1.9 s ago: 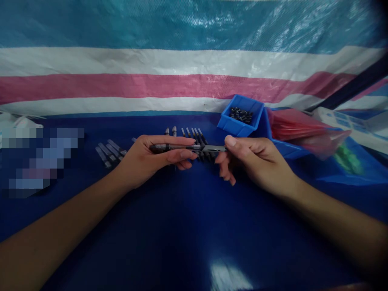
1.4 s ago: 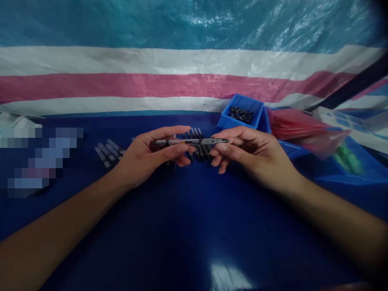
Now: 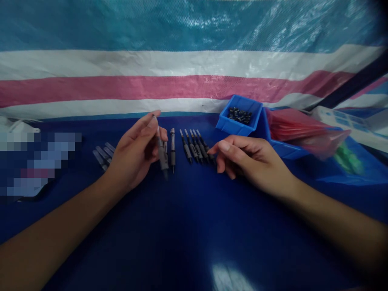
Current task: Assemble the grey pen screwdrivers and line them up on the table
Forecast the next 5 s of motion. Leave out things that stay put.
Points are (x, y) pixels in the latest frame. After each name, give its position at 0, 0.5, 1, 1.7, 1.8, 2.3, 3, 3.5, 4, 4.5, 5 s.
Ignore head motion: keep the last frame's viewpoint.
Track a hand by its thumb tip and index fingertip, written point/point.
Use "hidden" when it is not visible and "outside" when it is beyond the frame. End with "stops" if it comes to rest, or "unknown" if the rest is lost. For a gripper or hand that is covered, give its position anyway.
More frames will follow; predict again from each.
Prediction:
assembled grey pen: (161, 150) (126, 143) (136, 144) (135, 149) (136, 148) (136, 149) (136, 150) (138, 153) (137, 156) (140, 152) (145, 150)
left hand: (166, 120)/(165, 114) (146, 108)/(139, 113) (153, 111)/(148, 110) (146, 119)/(151, 120) (147, 118)/(154, 117) (152, 117)/(157, 113) (156, 117)/(159, 115) (152, 118)/(165, 117) (153, 126)/(163, 120) (152, 125)/(162, 117) (165, 128)/(167, 119)
right hand: (216, 141)/(211, 157) (217, 140)/(213, 152) (220, 134)/(215, 142) (218, 136)/(214, 145) (218, 137)/(213, 146) (217, 138)/(215, 148) (216, 139)/(215, 152) (216, 139)/(214, 151) (215, 140)/(214, 151) (217, 137)/(213, 151) (233, 124)/(214, 149)

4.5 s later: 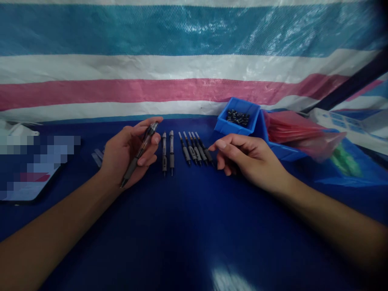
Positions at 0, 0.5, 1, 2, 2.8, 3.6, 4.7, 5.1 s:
assembled grey pen: (139, 154) (142, 150) (139, 149) (140, 144) (139, 158) (142, 153) (152, 149) (150, 156)
left hand: (150, 128)/(161, 120) (163, 131)/(166, 122) (159, 130)/(166, 124) (160, 126)/(163, 121) (167, 127)/(163, 130) (158, 121)/(165, 120) (161, 130)/(160, 117) (161, 136)/(165, 128)
right hand: (215, 140)/(211, 153) (230, 126)/(213, 151) (213, 162)/(215, 177) (208, 172)/(224, 183) (212, 162)/(223, 175) (209, 168)/(221, 179) (208, 169)/(213, 176) (207, 169)/(213, 176)

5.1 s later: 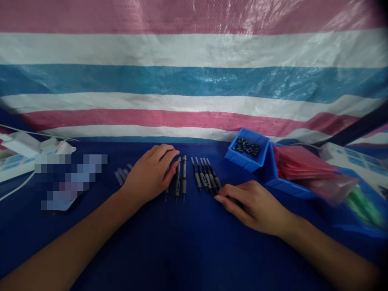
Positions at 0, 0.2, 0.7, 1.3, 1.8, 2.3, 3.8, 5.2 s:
grey pen grip section with refill: (215, 176) (215, 176) (215, 176) (225, 188) (227, 188) (228, 187) (225, 163) (224, 165)
grey pen grip section with refill: (211, 176) (211, 176) (211, 176) (211, 176) (211, 176) (211, 176) (211, 176) (222, 169)
clear pen upper barrel: hidden hidden hidden (159, 174) (158, 172) hidden hidden (155, 154)
left hand: (176, 162)/(180, 155) (168, 161)/(164, 163) (161, 177)/(163, 179) (155, 169)/(160, 174) (153, 166)/(159, 171) (183, 185)/(198, 180) (198, 194)/(187, 195) (154, 136)/(155, 140)
right hand: (217, 199)/(222, 206) (218, 200)/(224, 208) (222, 191)/(218, 191) (218, 191)/(210, 186) (220, 190)/(217, 190) (219, 190)/(213, 182) (228, 169)/(233, 170) (227, 173)/(220, 164)

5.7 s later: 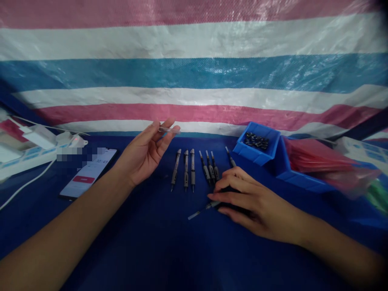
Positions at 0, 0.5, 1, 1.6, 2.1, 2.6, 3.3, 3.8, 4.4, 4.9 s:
clear pen upper barrel: (168, 130) (156, 124) (157, 126) (154, 122) (157, 126) (206, 171) (212, 197) (222, 223) (217, 211) (197, 170)
small black plunger with thin stem: hidden hidden hidden hidden (164, 178) (228, 169) (223, 189) (222, 185) (220, 185) (222, 181)
left hand: (159, 121)/(164, 121) (146, 114)/(148, 117) (150, 117)/(150, 119) (144, 119)/(149, 111) (157, 128)/(153, 120) (207, 171)/(203, 161) (200, 196)/(208, 197) (214, 202)/(222, 204) (218, 204)/(226, 196) (211, 170)/(218, 158)
right hand: (223, 209)/(207, 200) (160, 186)/(158, 191) (159, 184)/(154, 191) (158, 181)/(150, 187) (162, 180)/(160, 191) (226, 173)/(239, 172) (221, 195)/(230, 183) (223, 190)/(231, 183) (222, 199)/(224, 185) (224, 187)/(226, 181)

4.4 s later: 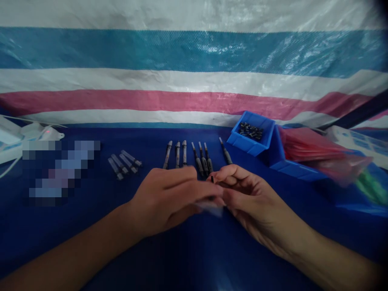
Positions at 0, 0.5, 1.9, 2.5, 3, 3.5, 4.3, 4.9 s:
grey pen grip section with refill: (202, 200) (202, 200) (202, 200) (202, 200) (202, 200) (202, 200) (202, 200) (198, 206)
clear pen upper barrel: (209, 208) (188, 163) (191, 171) (195, 174) (199, 167) (204, 182) hidden hidden
small black plunger with thin stem: (213, 179) (215, 174) (213, 176) (212, 181) (216, 170) (214, 180) hidden hidden
left hand: (211, 200)/(220, 191) (203, 163)/(211, 149) (208, 174)/(210, 182) (214, 177)/(198, 180) (207, 169)/(214, 172) (211, 184)/(218, 180) (210, 175)/(210, 184) (194, 153)/(195, 166)
right hand: (215, 194)/(217, 179) (218, 180)/(220, 173) (222, 181)/(218, 181) (216, 190)/(216, 184) (226, 175)/(222, 173) (222, 189)/(215, 180) (227, 189)/(217, 165) (206, 214)/(192, 216)

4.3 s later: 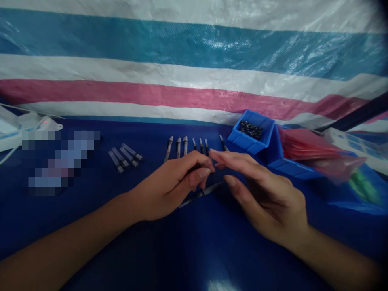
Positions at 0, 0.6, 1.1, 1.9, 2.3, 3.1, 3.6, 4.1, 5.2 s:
grey pen grip section with refill: (201, 194) (199, 200) (241, 146) (231, 151) (229, 145) (231, 142) (229, 147) (229, 156) (220, 156)
clear pen upper barrel: hidden hidden hidden (189, 145) hidden hidden hidden (197, 159) (202, 160)
left hand: (212, 169)/(211, 178) (198, 147)/(197, 161) (195, 148)/(204, 145) (195, 152)/(191, 134) (192, 175)/(218, 167) (193, 167)/(208, 153) (192, 165)/(209, 151) (195, 164)/(197, 157) (197, 166)/(205, 158)
right hand: (228, 184)/(221, 158) (206, 207)/(193, 209) (241, 144)/(243, 140) (229, 155)/(225, 147) (237, 150)/(216, 145) (240, 149)/(233, 146) (243, 149)/(230, 143) (235, 165)/(236, 151) (228, 155)/(218, 153)

